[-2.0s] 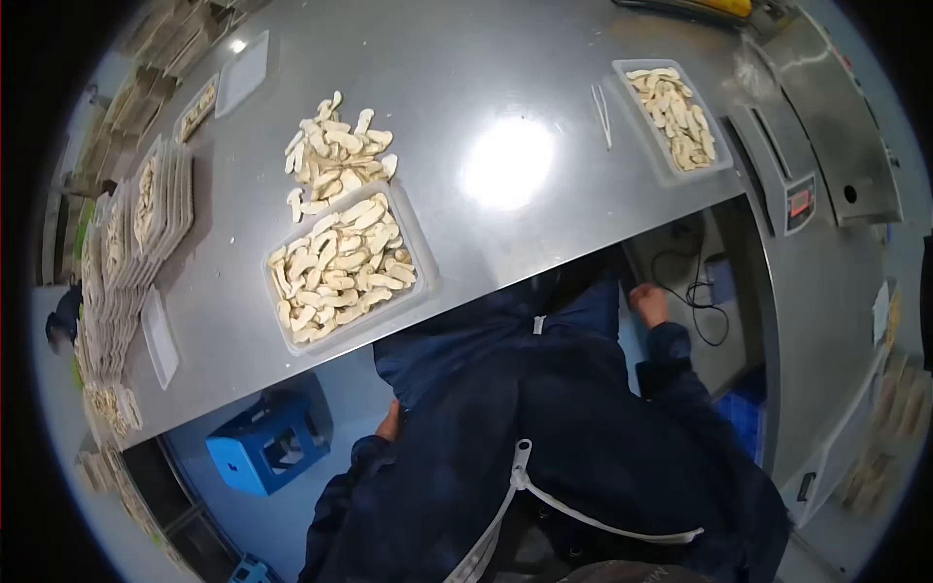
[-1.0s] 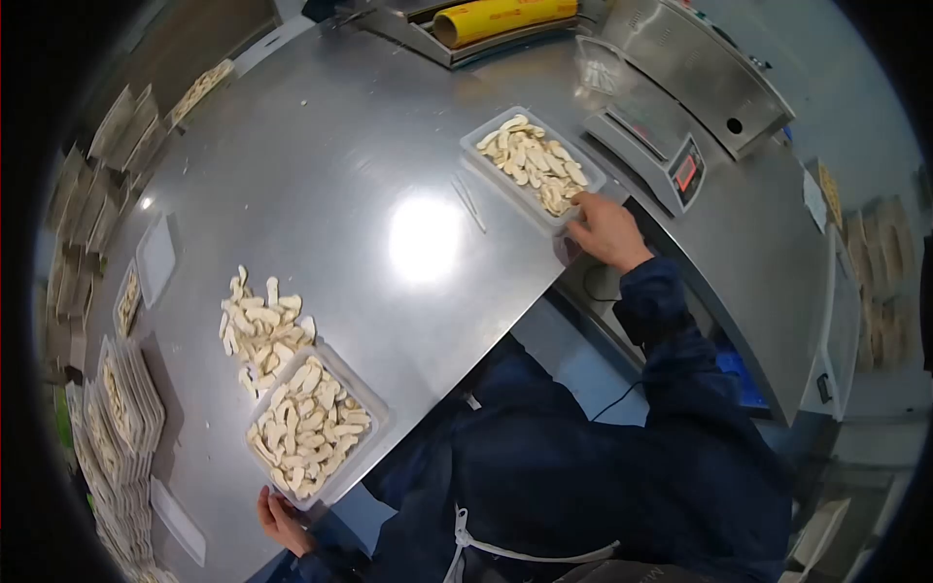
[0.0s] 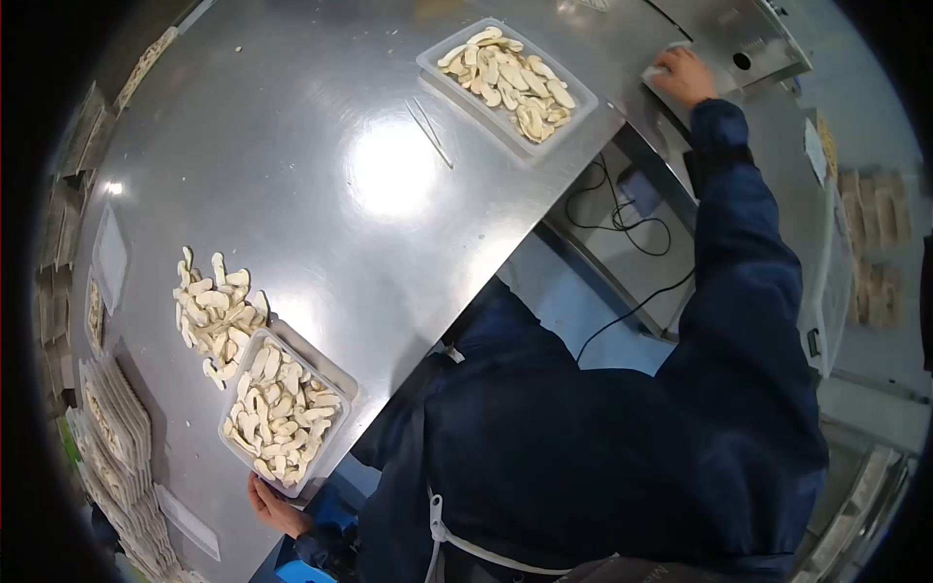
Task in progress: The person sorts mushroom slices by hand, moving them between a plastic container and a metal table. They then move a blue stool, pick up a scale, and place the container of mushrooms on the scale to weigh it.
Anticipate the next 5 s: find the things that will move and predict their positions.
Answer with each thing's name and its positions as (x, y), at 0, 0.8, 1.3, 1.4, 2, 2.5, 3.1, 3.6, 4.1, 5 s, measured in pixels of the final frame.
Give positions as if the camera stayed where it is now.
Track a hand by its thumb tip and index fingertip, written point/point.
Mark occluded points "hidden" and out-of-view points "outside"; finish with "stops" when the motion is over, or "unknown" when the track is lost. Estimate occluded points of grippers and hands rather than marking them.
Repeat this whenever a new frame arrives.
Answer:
digital weighing scale: (688, 96) (713, 120) (717, 143) (715, 166) (717, 214) (701, 255) (623, 288) (617, 263) hidden hidden
left hand: (254, 481)/(252, 469) (217, 496)/(211, 484) (192, 503)/(184, 490) (182, 497)/(175, 484) (155, 475)/(144, 455) (139, 455)/(125, 426) (151, 492)/(131, 460) (161, 255)/(153, 226) (393, 45)/(379, 37) (216, 284)/(212, 257)
right hand: (655, 76)/(657, 61) (738, 128)/(717, 128) (754, 173)/(735, 172) (759, 203)/(739, 198) (762, 250)/(748, 235) (737, 305)/(724, 289) (665, 317)/(651, 307) (644, 261)/(636, 258) (616, 206)/(612, 206) (654, 125)/(647, 97)

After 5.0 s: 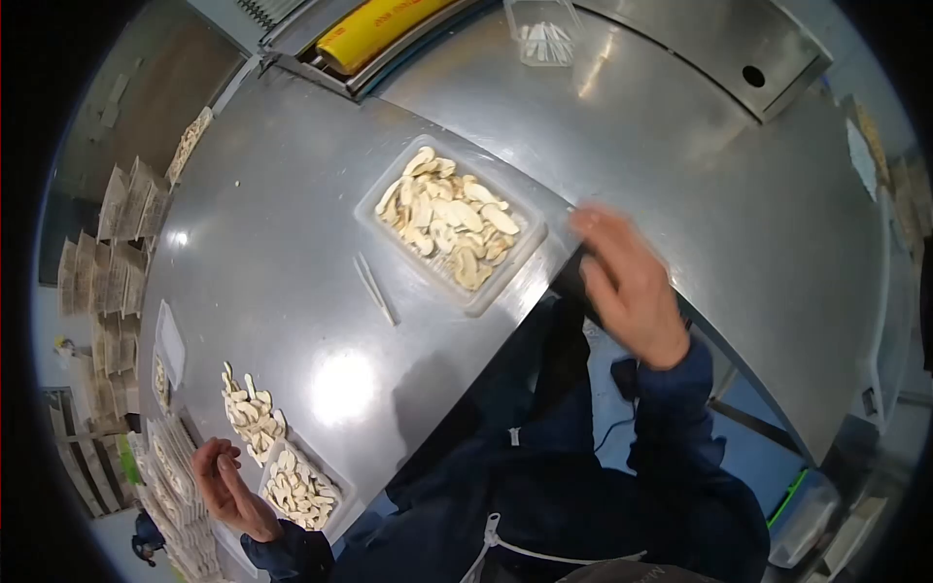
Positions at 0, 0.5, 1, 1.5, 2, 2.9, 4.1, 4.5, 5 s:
partly filled plastic container of mushroom slices: (448, 219) (448, 219) (448, 219) (448, 219) (448, 219) (448, 219) (617, 152) (580, 174) (527, 209)
metal tweezers: (376, 289) (376, 289) (376, 289) (362, 295) (541, 159) (534, 158) hidden hidden hidden
small clear tub of white packets: (544, 32) (541, 28) (471, 66) (500, 81) stops
left hand: (218, 457)/(215, 439) (228, 517)/(221, 507) (265, 526)/(264, 519) (282, 527)/(281, 517) (294, 525)/(287, 513) stops
right hand: (593, 266)/(579, 228) (575, 61)/(565, 48) (444, 106)/(427, 93) (385, 317)/(392, 304) (568, 187)/(582, 174) (569, 202)/(577, 189) (658, 182)/(660, 193) (601, 211)/(618, 202) (322, 464)/(324, 452)

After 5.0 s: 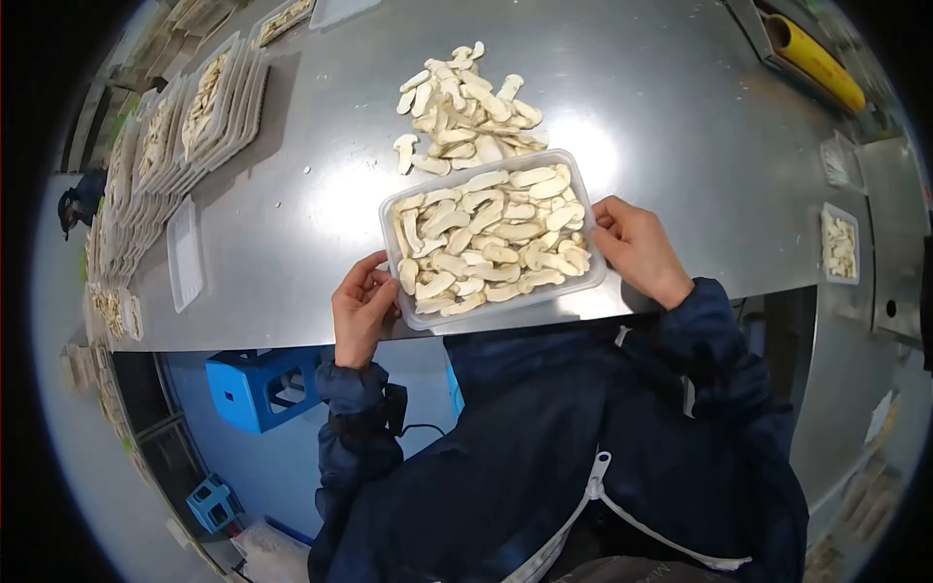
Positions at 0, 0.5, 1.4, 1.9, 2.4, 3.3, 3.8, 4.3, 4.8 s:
full plastic container of mushroom slices: (491, 239) (632, 220) (761, 223) (762, 225) (764, 222) (627, 175) (450, 145) stops
loose pile of mushroom slices: (466, 111) (466, 111) (589, 135) (598, 156) (608, 143) (651, 107) stops
left hand: (395, 281)/(390, 253) (401, 199)/(384, 164) (549, 81)/(540, 44) (449, 43)/(437, 30) (587, 149)/(591, 61) (444, 130)/(448, 137) (403, 228)/(395, 206) stops
right hand: (595, 230)/(593, 220) (734, 248)/(729, 237) (809, 298)/(809, 289) (810, 305)/(809, 296) (809, 307)/(808, 298) (706, 212)/(707, 202) (609, 159)/(612, 156) (634, 130)/(651, 127) (639, 130)/(653, 125)

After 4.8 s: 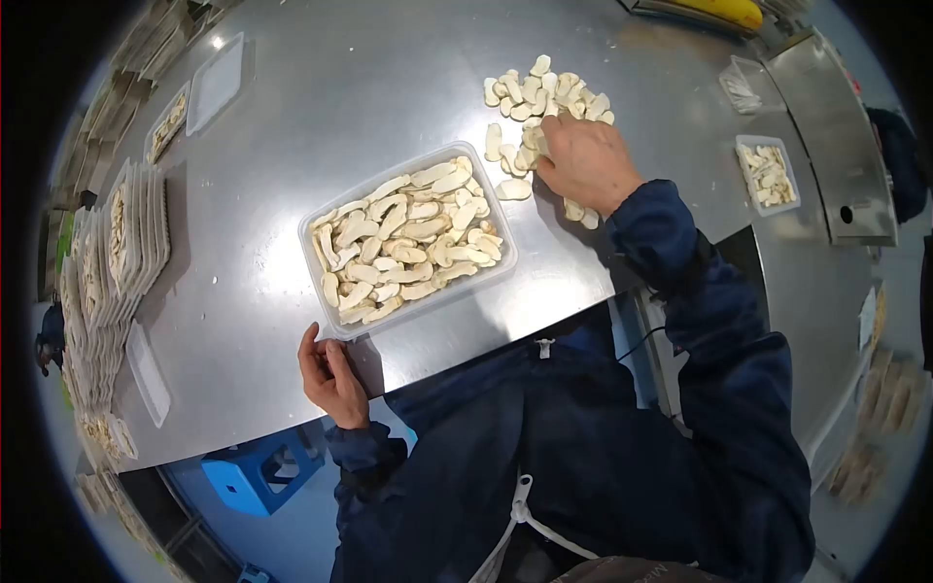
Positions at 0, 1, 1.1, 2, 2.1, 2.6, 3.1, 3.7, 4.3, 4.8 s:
pale mushroom slice: hidden (464, 304) (447, 290) (485, 248) (495, 239) (660, 139) (667, 137) (667, 137) (667, 137) hidden
left hand: (330, 342)/(313, 324) (477, 305)/(498, 295) (457, 289)/(477, 277) (490, 236)/(507, 216) (500, 233)/(516, 206) (307, 292)/(310, 261) (280, 354)/(269, 339) stops
right hand: (547, 156)/(562, 145) (506, 243)/(494, 225) (526, 192)/(517, 168) (636, 147)/(636, 134) (570, 225)/(569, 211) (670, 150)/(668, 151) (585, 171)/(575, 143) (592, 159)/(564, 151) (672, 135)/(673, 122) (510, 131)/(483, 126)

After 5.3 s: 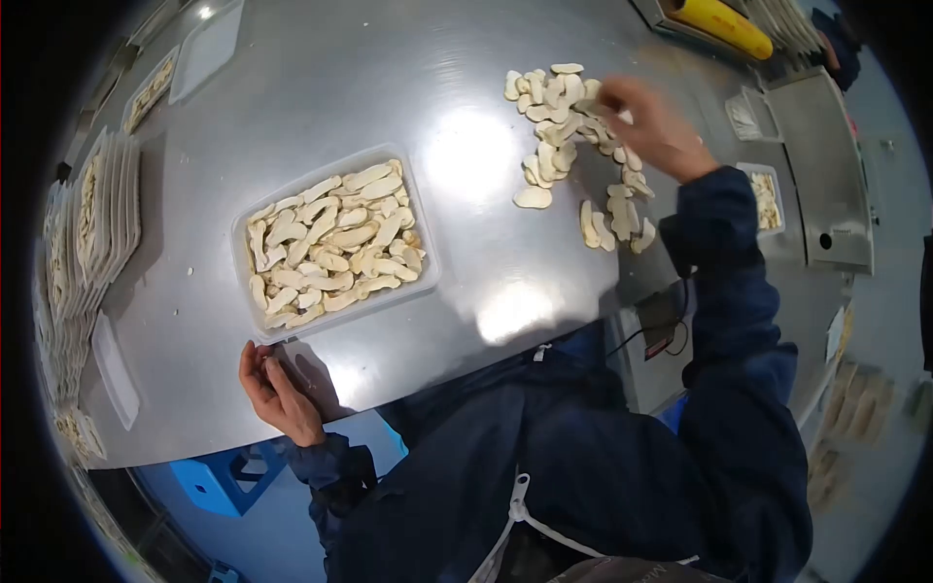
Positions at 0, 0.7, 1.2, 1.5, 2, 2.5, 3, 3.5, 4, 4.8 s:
loose pile of mushroom slices: (574, 144) (574, 144) (574, 144) (574, 144) (574, 144) (572, 143) (553, 151) (549, 164) stops
right hand: (611, 119)/(606, 108) (556, 170)/(567, 152) (669, 146)/(667, 133) (573, 176)/(560, 161) (590, 169)/(590, 165) (606, 118)/(589, 97) (577, 160)/(541, 141) (571, 145)/(548, 121) (568, 132)/(556, 119) (538, 149)/(543, 133)

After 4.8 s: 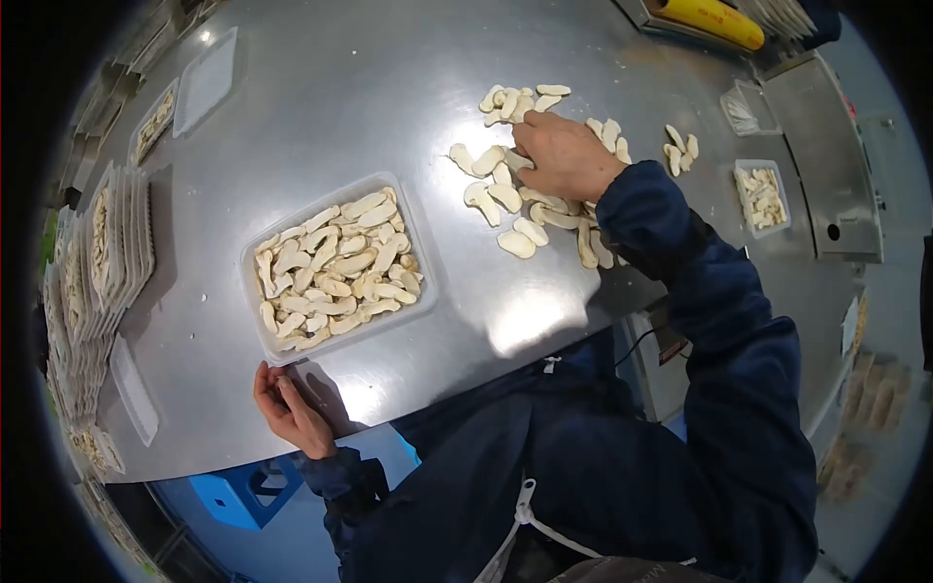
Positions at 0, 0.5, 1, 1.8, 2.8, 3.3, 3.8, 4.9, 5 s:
right hand: (527, 166)/(531, 149) (627, 126)/(637, 119) (560, 106)/(547, 94) (668, 116)/(666, 110) (667, 174)/(658, 147) (665, 216)/(659, 175) (602, 193)/(579, 158) (588, 137)/(578, 128) (589, 136)/(584, 127)

